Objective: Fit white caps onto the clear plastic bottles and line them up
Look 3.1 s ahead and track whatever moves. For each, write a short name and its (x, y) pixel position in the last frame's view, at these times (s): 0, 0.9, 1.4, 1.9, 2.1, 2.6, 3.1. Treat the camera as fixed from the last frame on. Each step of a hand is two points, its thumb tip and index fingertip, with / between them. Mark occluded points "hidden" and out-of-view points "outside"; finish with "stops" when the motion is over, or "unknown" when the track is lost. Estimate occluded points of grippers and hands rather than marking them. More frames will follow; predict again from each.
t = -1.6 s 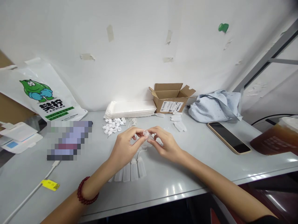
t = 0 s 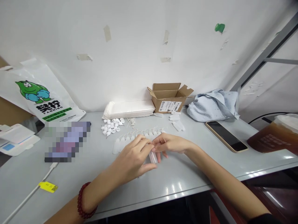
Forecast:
clear plastic bottle with white cap: (153, 157) (147, 170) stops
left hand: (156, 165)/(155, 152) (150, 183)/(147, 169) (149, 184)/(145, 171) (132, 129)/(135, 130) (129, 126)/(134, 125) (134, 125)/(135, 129) (125, 114)/(131, 119)
right hand: (151, 152)/(154, 156) (152, 169)/(159, 171) (152, 170)/(157, 173) (160, 131)/(160, 134) (171, 118)/(167, 118) (160, 122)/(159, 119) (162, 121)/(160, 119)

